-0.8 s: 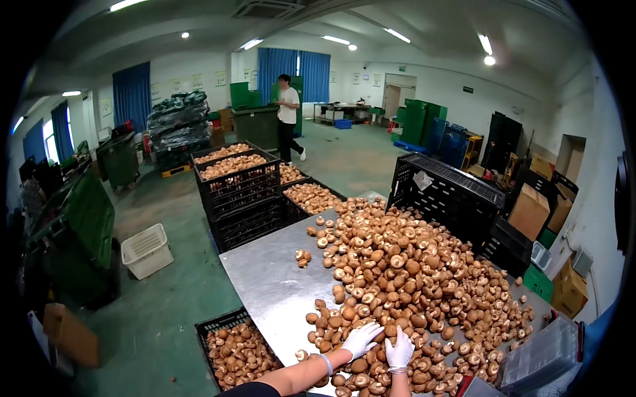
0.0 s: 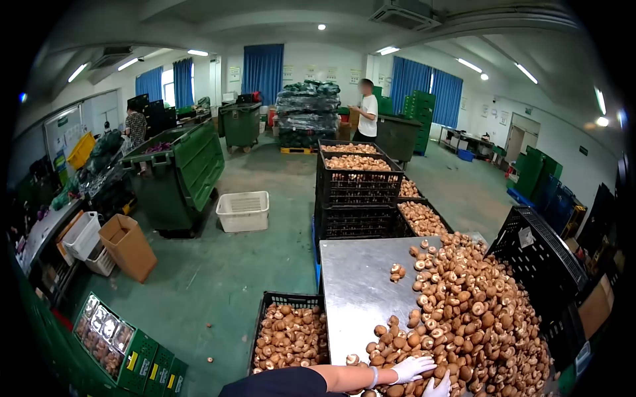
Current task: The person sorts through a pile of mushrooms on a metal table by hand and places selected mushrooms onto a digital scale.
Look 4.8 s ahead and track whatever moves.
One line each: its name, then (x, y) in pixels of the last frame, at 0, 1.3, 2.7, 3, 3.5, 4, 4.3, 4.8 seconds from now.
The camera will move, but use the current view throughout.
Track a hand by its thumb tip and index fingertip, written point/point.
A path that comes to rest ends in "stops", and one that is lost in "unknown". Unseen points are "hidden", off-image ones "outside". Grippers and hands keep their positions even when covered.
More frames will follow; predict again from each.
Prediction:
brown mushroom with pale underside: hidden hidden (378, 368) (384, 366) (395, 356) (387, 357) hidden hidden
large brown mushroom: hidden hidden hidden hidden hidden (428, 377) (417, 381) (408, 386)
right hand: (432, 377)/(449, 370) (431, 381)/(449, 372) (432, 394)/(442, 390) (423, 381)/(436, 374) (446, 370)/(454, 361) (440, 379)/(435, 372) (430, 381)/(425, 373) (417, 384)/(410, 379)

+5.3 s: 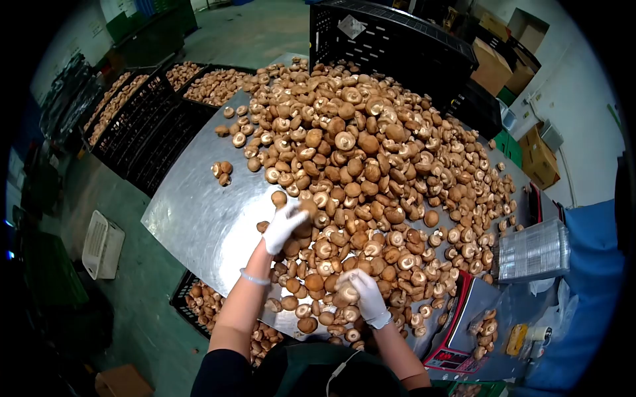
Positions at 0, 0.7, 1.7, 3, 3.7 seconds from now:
large brown mushroom: (347, 294) (362, 290) (331, 370) (413, 366) (497, 352)
round brown mushroom: (306, 209) hidden (318, 396) (382, 369) (489, 339)
left hand: (308, 215)/(308, 208) (324, 222)/(321, 218) (325, 395)/(298, 386) (377, 373)/(384, 352) (477, 351)/(481, 341)
right hand: (349, 278)/(342, 277) (360, 274)/(347, 267) (324, 366)/(313, 374) (435, 363)/(431, 350) (526, 342)/(529, 332)

